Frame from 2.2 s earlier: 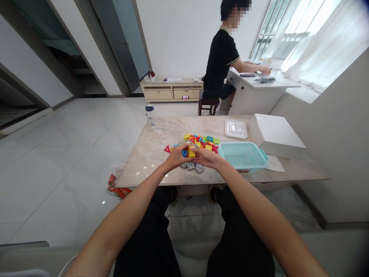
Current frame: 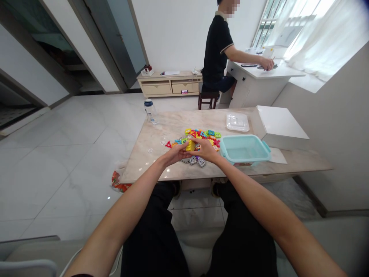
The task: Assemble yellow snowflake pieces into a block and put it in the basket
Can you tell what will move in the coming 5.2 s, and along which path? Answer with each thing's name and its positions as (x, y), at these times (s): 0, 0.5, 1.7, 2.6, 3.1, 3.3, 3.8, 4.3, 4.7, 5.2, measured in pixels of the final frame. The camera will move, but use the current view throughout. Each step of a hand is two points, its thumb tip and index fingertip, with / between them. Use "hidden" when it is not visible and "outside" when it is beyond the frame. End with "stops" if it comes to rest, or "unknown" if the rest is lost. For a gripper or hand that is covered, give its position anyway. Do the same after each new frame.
yellow snowflake block assembly: (190, 145) (190, 147) (188, 139) (195, 135) (194, 134) (192, 134) (192, 138) (191, 144) (189, 146) (185, 144)
left hand: (190, 143)/(193, 147) (192, 145)/(194, 148) (193, 141)/(193, 140) (199, 140)/(195, 136) (197, 138)/(194, 136) (195, 137)/(192, 133) (193, 138)/(191, 136) (194, 145)/(192, 145) (192, 146)/(190, 147) (187, 145)/(186, 146)
right hand: (187, 152)/(187, 143) (187, 154)/(185, 141) (189, 144)/(188, 133) (193, 135)/(193, 129) (197, 133)/(194, 129) (197, 132)/(194, 130) (190, 145)/(192, 131) (191, 148)/(190, 141) (189, 151)/(190, 143) (183, 148)/(186, 149)

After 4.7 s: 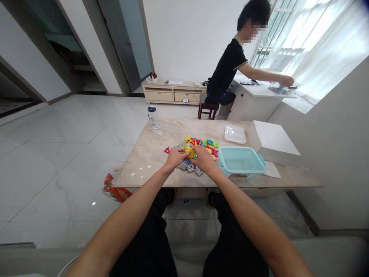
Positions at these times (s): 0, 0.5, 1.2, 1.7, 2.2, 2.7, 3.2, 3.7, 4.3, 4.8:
yellow snowflake block assembly: (190, 153) (186, 151) (190, 159) (187, 174) stops
left hand: (192, 153)/(190, 154) (187, 152)/(186, 153) (190, 159)/(188, 159) (187, 177)/(184, 173) (187, 178)/(184, 175) (188, 179)/(186, 175) (189, 176)/(184, 168) (179, 154)/(179, 151) (187, 142)/(189, 138) (187, 137)/(189, 137)
right hand: (189, 158)/(191, 151) (184, 155)/(187, 157) (192, 160)/(192, 162) (190, 175)/(190, 174) (190, 177)/(191, 174) (191, 178)/(192, 178) (196, 156)/(194, 159) (204, 152)/(203, 156) (210, 166)/(211, 169) (209, 166)/(210, 169)

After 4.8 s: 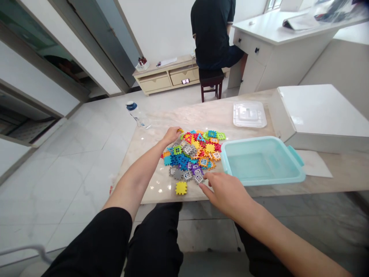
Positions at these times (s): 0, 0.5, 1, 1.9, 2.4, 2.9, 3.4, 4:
yellow snowflake block assembly: (181, 188) (181, 188) (181, 188) (181, 188) (181, 191) (181, 190) (179, 193) (177, 176)
yellow snowflake piece: (180, 131) (173, 163) (169, 175) (181, 189) (180, 190) hidden hidden hidden
left hand: (181, 133)/(183, 133) (180, 169)/(177, 161) (173, 178)/(175, 172) (161, 173)/(162, 173) (163, 174)/(165, 174) (160, 175)/(163, 174) (159, 175)/(161, 176) (171, 167)/(173, 170)
right hand: (202, 184)/(206, 184) (182, 175)/(180, 156) (172, 187)/(172, 169) (183, 194)/(187, 183) (181, 196)/(185, 185) (182, 196)/(186, 185) (182, 196)/(183, 187) (174, 181)/(181, 177)

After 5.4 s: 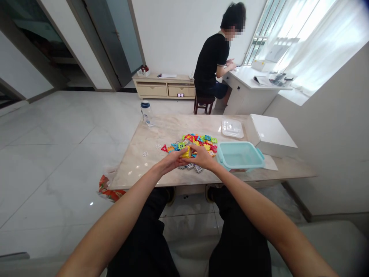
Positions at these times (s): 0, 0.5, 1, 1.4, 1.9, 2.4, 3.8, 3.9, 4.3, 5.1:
yellow snowflake block assembly: (186, 153) (190, 152) (187, 154) (186, 154) (186, 153) (185, 151) (192, 144) (192, 144) (187, 145) (185, 147)
left hand: (190, 149)/(192, 153) (193, 150)/(193, 154) (195, 157)/(189, 161) (191, 155)/(185, 161) (190, 153)/(185, 159) (189, 153)/(184, 156) (190, 148)/(186, 147) (190, 148)/(186, 148) (190, 145)/(185, 150) (191, 147)/(186, 152)
right hand: (183, 158)/(185, 151) (184, 159)/(185, 150) (190, 160)/(188, 152) (188, 160)/(185, 151) (188, 159)/(185, 150) (189, 159)/(186, 148) (187, 146)/(188, 145) (187, 146)/(188, 145) (188, 156)/(189, 138) (190, 153)/(185, 142)

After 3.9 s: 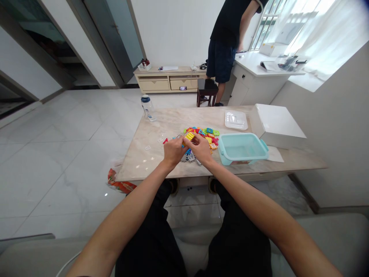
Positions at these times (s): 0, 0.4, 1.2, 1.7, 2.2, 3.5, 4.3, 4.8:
yellow snowflake block assembly: (190, 137) (185, 138) (184, 140) (184, 140) (182, 140) stops
right hand: (184, 139)/(185, 138) (185, 149)/(186, 131) (188, 146)/(183, 135) (188, 146)/(182, 134) (186, 146)/(180, 134) (182, 141)/(181, 137) (178, 133)/(178, 139) unknown

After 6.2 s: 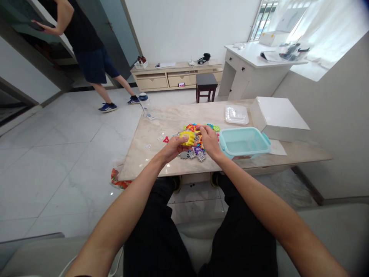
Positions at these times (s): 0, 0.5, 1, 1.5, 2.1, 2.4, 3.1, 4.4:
yellow snowflake block assembly: (188, 138) (189, 144) (184, 140) (189, 142) (189, 143) (188, 147) (179, 162) (179, 162)
left hand: (190, 138)/(193, 141) (195, 144)/(188, 151) (189, 143)/(185, 148) (192, 146)/(186, 148) (193, 148)/(187, 145) (192, 149)/(188, 148) (182, 162)/(176, 161) (178, 152)/(174, 150)
right hand: (201, 127)/(197, 130) (187, 152)/(186, 139) (186, 149)/(183, 138) (191, 145)/(190, 140) (192, 145)/(190, 143) (189, 149)/(190, 152) (192, 148)/(194, 154) (204, 145)/(203, 149)

